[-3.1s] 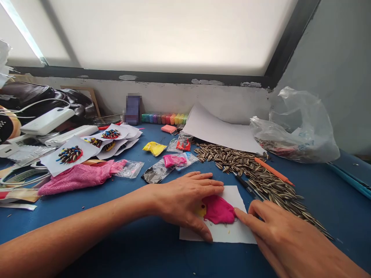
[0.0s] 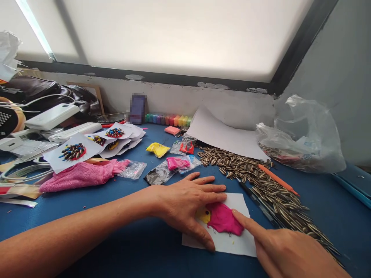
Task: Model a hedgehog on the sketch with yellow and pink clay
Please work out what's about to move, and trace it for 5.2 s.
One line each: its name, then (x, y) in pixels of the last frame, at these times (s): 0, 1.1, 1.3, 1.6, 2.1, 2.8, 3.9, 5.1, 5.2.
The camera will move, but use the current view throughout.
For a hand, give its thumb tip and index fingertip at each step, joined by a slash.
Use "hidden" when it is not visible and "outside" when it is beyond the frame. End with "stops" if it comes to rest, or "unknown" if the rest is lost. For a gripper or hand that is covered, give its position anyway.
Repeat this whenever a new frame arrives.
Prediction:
right hand: (261, 234)/(234, 213) (228, 224)/(221, 212) (233, 219)/(224, 204) (231, 223)/(226, 214) (225, 221)/(217, 207) (221, 219)/(211, 209) (219, 219)/(211, 210) (228, 211)/(214, 197) (228, 212)/(215, 199)

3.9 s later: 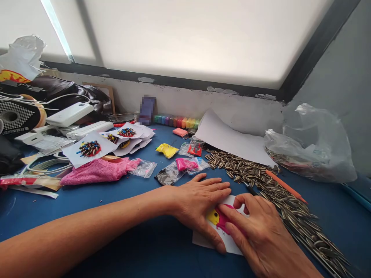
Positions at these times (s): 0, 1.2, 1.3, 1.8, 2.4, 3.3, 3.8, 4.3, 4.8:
right hand: (228, 221)/(220, 212) (237, 214)/(223, 200) (237, 215)/(224, 202) (242, 218)/(227, 207) (261, 223)/(234, 210) (267, 230)/(240, 219) (268, 232)/(240, 217) (278, 241)/(245, 221) (258, 234)/(251, 234)

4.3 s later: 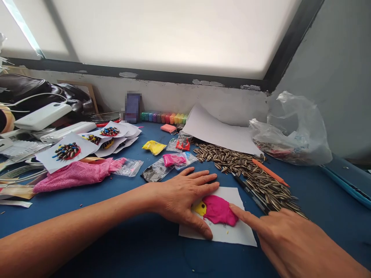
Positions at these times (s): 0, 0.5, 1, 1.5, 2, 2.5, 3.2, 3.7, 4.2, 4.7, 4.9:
right hand: (260, 225)/(231, 209) (241, 220)/(236, 220) (238, 225)/(230, 227) (241, 233)/(227, 229) (216, 215)/(222, 210) (214, 212)/(220, 209) (226, 223)/(205, 216) (226, 230)/(207, 225) (225, 225)/(205, 218) (232, 221)/(210, 211) (234, 219)/(213, 208)

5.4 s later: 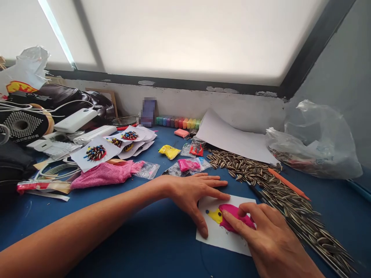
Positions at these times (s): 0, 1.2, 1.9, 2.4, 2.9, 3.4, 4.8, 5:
right hand: (246, 228)/(223, 213) (260, 225)/(245, 224) (237, 222)/(246, 221) (232, 220)/(238, 213) (231, 219)/(233, 217) (238, 237)/(219, 230) (259, 224)/(236, 220) (248, 222)/(246, 225)

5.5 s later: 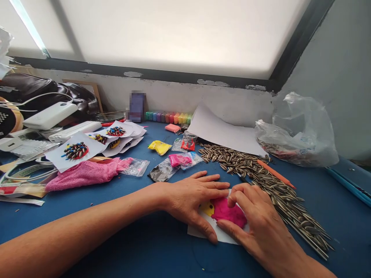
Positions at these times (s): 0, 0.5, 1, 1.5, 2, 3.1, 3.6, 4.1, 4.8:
right hand: (221, 213)/(229, 211) (223, 209)/(230, 205) (224, 208)/(231, 202) (228, 212)/(239, 198) (231, 220)/(242, 200) (235, 223)/(246, 199) (229, 219)/(241, 200) (229, 227)/(237, 199) (254, 214)/(258, 225)

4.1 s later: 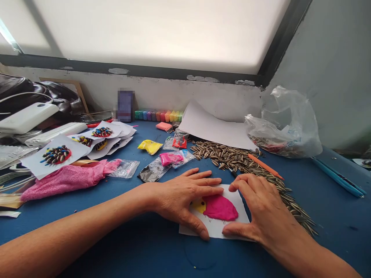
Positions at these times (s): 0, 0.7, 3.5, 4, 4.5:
right hand: (222, 221)/(229, 193) (244, 207)/(248, 218) unknown

